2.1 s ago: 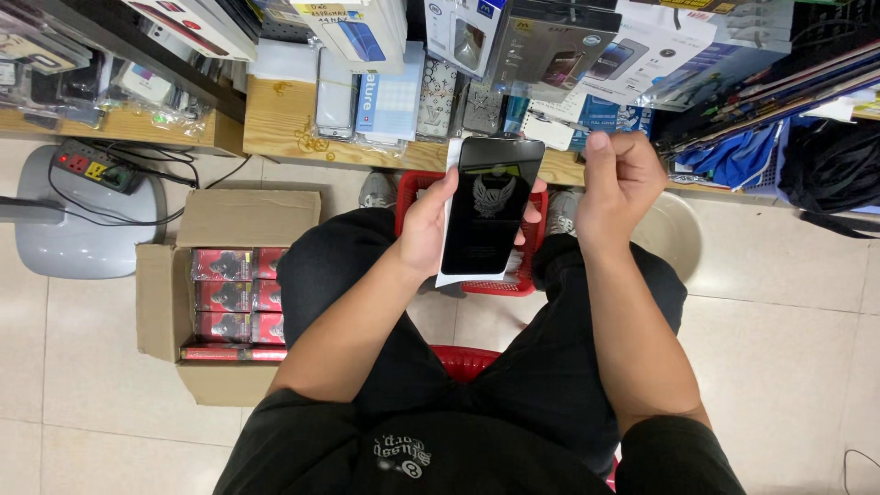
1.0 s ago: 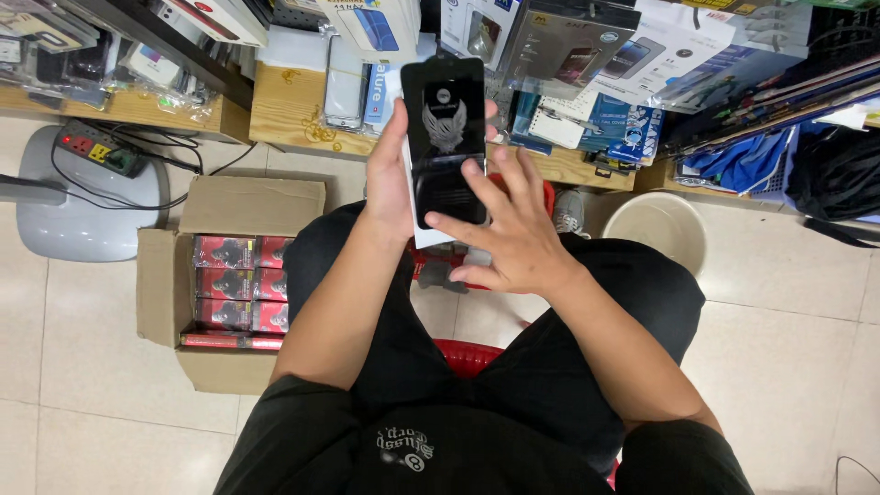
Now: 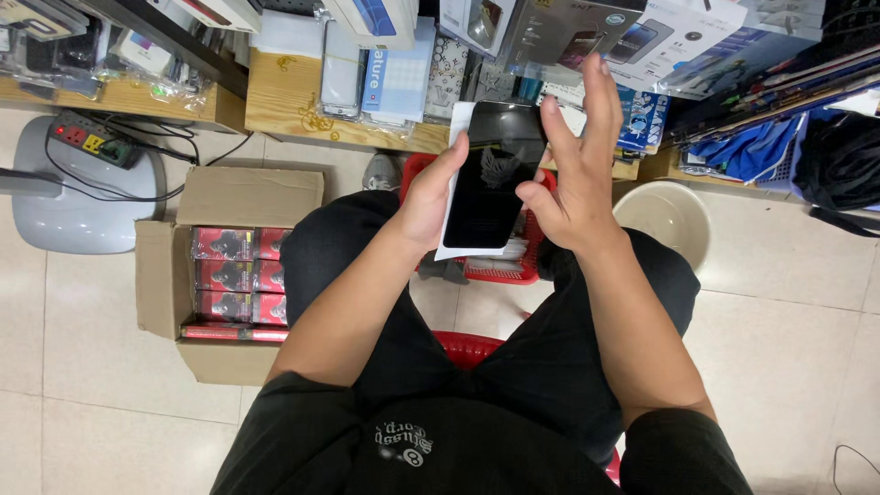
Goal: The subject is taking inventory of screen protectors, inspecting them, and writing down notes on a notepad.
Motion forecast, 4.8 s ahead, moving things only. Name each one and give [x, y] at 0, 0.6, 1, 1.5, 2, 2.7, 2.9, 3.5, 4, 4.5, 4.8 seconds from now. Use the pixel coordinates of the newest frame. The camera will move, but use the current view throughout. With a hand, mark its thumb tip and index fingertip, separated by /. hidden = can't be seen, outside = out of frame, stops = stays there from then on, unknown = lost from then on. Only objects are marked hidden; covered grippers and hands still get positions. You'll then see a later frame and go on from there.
black screen protector with eagle logo: [494, 176] [417, 114] [490, 171] [475, 153] [441, 129] [435, 125] [451, 139] [476, 161] [503, 186] [506, 191] [499, 184]
white paper sleeve: [477, 184] [406, 137] [472, 179] [456, 167] [429, 160] [423, 150] [444, 164] [461, 172] [486, 199] [491, 201] [486, 194]
left hand: [465, 136]/[523, 142] [366, 76]/[450, 62] [461, 131]/[520, 132] [444, 123]/[498, 113] [393, 89]/[467, 73] [383, 87]/[470, 78] [403, 101]/[497, 105] [430, 108]/[508, 112] [477, 149]/[529, 147] [480, 155]/[521, 141] [462, 144]/[519, 144]
right hand: [525, 188]/[548, 107] [437, 270]/[419, 210] [518, 183]/[548, 96] [453, 245]/[442, 168] [432, 276]/[410, 219] [466, 262]/[447, 196] [464, 261]/[442, 200] [471, 258]/[439, 202] [526, 206]/[530, 122] [525, 201]/[526, 117] [554, 185]/[556, 103]

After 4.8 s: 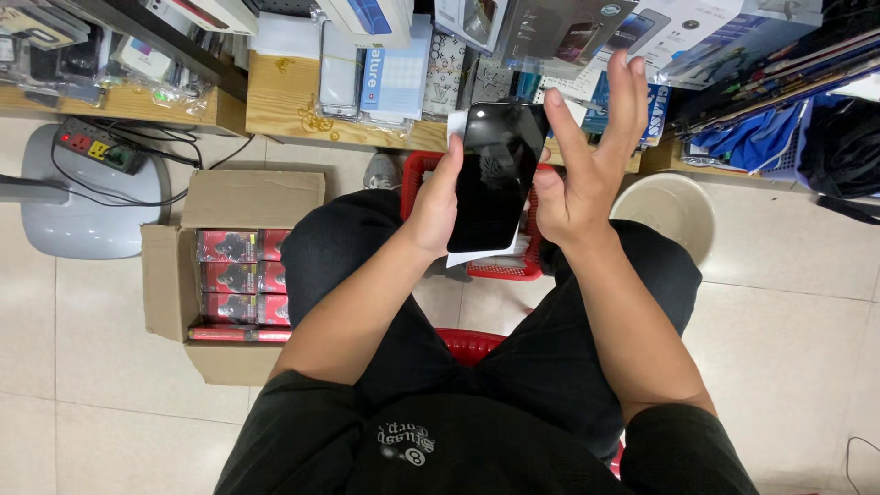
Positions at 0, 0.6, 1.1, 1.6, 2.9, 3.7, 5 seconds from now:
black screen protector with eagle logo: [495, 179] [496, 177] [497, 176] [496, 179] [495, 181] [446, 142] [432, 130]
white paper sleeve: [483, 190] [482, 186] [483, 186] [482, 189] [481, 187] [449, 142] [435, 179]
left hand: [456, 140]/[514, 138] [451, 135]/[510, 131] [464, 144]/[502, 130] [454, 139]/[527, 151] [456, 125]/[531, 145] [401, 92]/[479, 75] [377, 102]/[432, 85]
right hand: [548, 177]/[548, 95] [557, 171]/[555, 95] [540, 181]/[533, 105] [554, 175]/[557, 98] [570, 179]/[553, 104] [505, 203]/[480, 138] [455, 239]/[439, 182]

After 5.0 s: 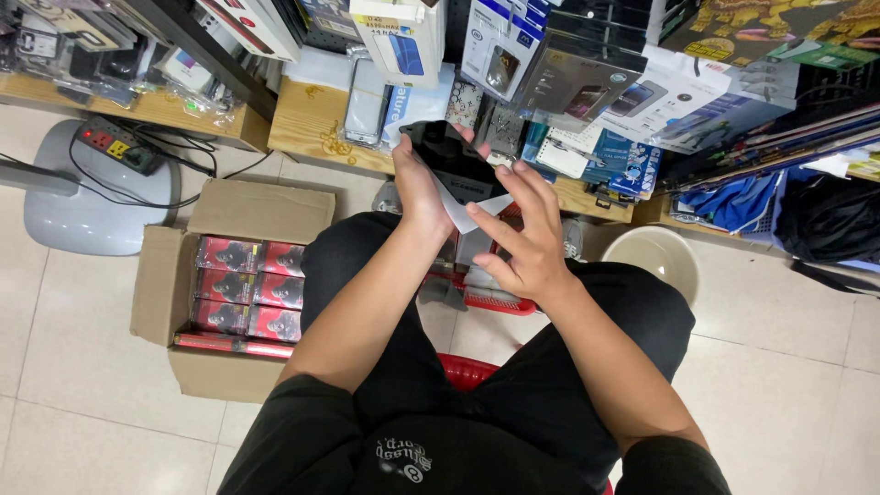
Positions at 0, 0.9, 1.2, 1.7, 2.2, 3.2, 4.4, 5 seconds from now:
black screen protector with eagle logo: [454, 162] [449, 165] [447, 165] [467, 170] [532, 191] [549, 217] [600, 209] [632, 179]
white paper sleeve: [451, 206] [454, 180] [445, 172] [454, 190] [515, 191] [530, 195] [483, 180] [518, 173]
left hand: [407, 132]/[458, 122] [411, 124]/[461, 114] [406, 116]/[466, 108] [440, 121]/[454, 110] [526, 187]/[512, 119] [551, 236]/[528, 144] [503, 166]/[490, 113] [512, 172]/[514, 176]
right hand: [475, 258]/[465, 205] [502, 259]/[490, 212] [500, 273]/[487, 224] [481, 285]/[465, 236] [563, 240]/[527, 185] [601, 209]/[566, 146] [681, 174]/[633, 129] [716, 152]/[694, 106]

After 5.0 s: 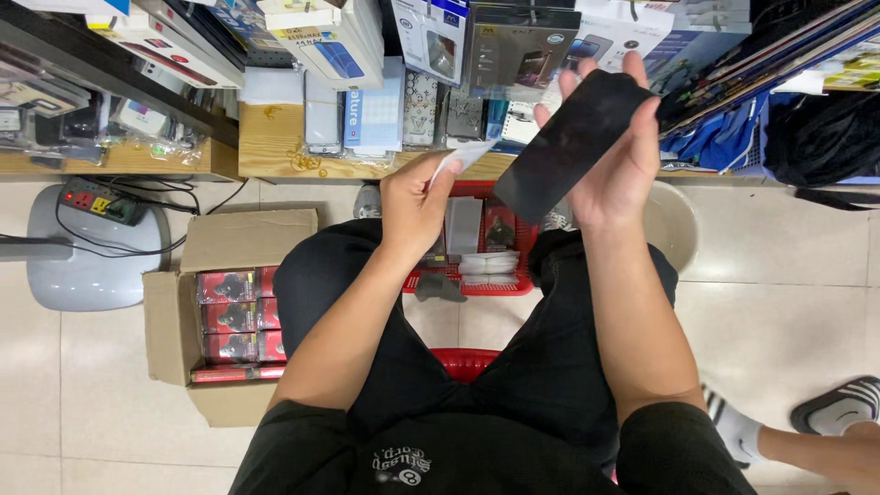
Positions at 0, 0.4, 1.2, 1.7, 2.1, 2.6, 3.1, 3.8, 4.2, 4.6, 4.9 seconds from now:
black screen protector with eagle logo: [575, 146] [573, 127] [549, 140] [502, 163] hidden hidden hidden hidden hidden hidden hidden
white paper sleeve: [462, 161] [476, 176] [481, 184] [480, 183] [452, 192] [444, 218] [422, 205] [423, 235] stops
second white paper sleeve: hidden hidden hidden hidden hidden hidden hidden [464, 230] [453, 217] [458, 123] [437, 158]
left hand: [452, 161]/[458, 164] [477, 177]/[482, 156] [486, 180]/[488, 166] [489, 181]/[490, 169] [468, 157]/[471, 158] [418, 139]/[395, 106] [444, 175]/[435, 157] [542, 289]/[543, 278] [569, 310]/[550, 305] [555, 290]/[542, 288] [417, 137]/[415, 109]
right hand: [648, 102]/[624, 58] [664, 90]/[643, 70] [622, 97]/[625, 83] [576, 119]/[587, 87] [491, 151]/[480, 129] [456, 198]/[454, 196] [447, 224]/[452, 222] [457, 242]/[489, 229] [456, 227]/[462, 220] [462, 145]/[465, 137] [451, 172]/[448, 164]

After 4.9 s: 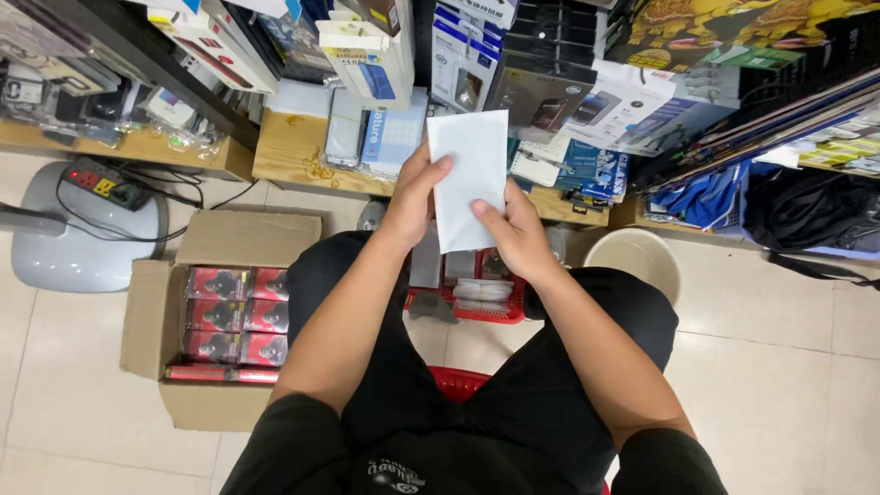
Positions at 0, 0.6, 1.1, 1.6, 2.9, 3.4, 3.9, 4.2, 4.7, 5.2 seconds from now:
second white paper sleeve: [469, 180] [461, 184] [493, 251] [519, 291] [484, 246] [506, 256] [479, 213] [468, 210] [425, 165] [465, 206]
second black screen protector with eagle logo: hidden [465, 115] [520, 182] [589, 190] [520, 206] [511, 231] [484, 206] [473, 207] [430, 168] [476, 203]
left hand: [455, 159]/[453, 134] [414, 137]/[500, 159] [471, 194]/[532, 227] [502, 223]/[568, 277] [475, 181]/[530, 196] [486, 197]/[538, 207] [454, 178]/[511, 186] [446, 183]/[494, 184] [394, 142]/[450, 132] [454, 178]/[498, 175]
right hand: [481, 194]/[477, 188] [459, 216]/[455, 193] [567, 180]/[526, 129] [661, 156]/[614, 121] [590, 156]/[549, 130] [562, 168]/[520, 152] [557, 184]/[545, 126] [510, 217]/[504, 150] [442, 297]/[420, 246] [515, 196]/[521, 156]

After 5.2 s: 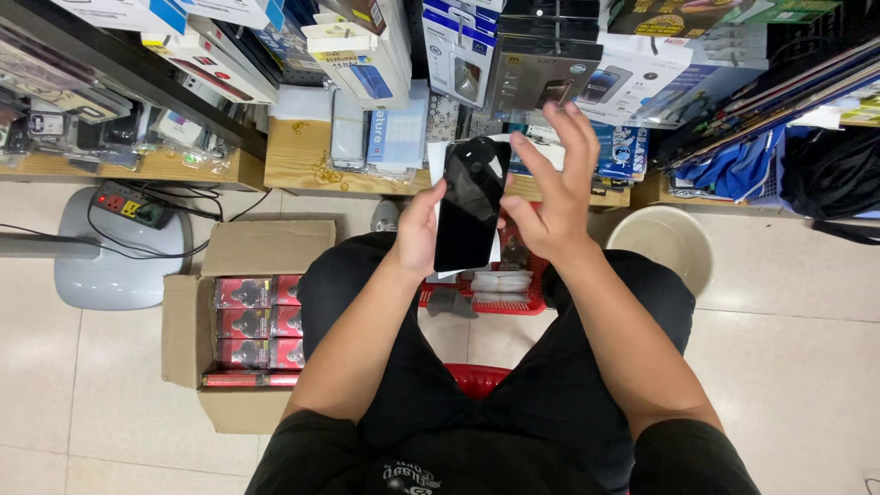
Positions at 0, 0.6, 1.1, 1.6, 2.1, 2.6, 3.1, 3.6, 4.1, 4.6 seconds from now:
second white paper sleeve: [461, 208] [422, 168] [412, 164] [478, 210] [462, 204] [431, 175] [408, 160] [425, 166] [458, 192] [418, 165]
second black screen protector with eagle logo: [472, 203] [428, 186] [411, 181] [473, 221] [465, 214] [434, 192] [420, 175] [433, 185] [462, 208] [446, 175]
left hand: [446, 179]/[493, 171] [378, 137]/[449, 128] [361, 133]/[435, 123] [435, 169]/[494, 177] [428, 169]/[482, 163] [394, 143]/[449, 133] [361, 133]/[425, 118] [380, 132]/[446, 124] [422, 159]/[464, 145] [417, 154]/[439, 128]
right hand: [509, 195]/[514, 150] [425, 311]/[399, 256] [468, 261]/[449, 206] [484, 231]/[464, 167] [485, 218]/[481, 145] [455, 243]/[445, 179] [433, 295]/[408, 243] [452, 275]/[430, 219] [483, 209]/[478, 143] [440, 231]/[478, 144]

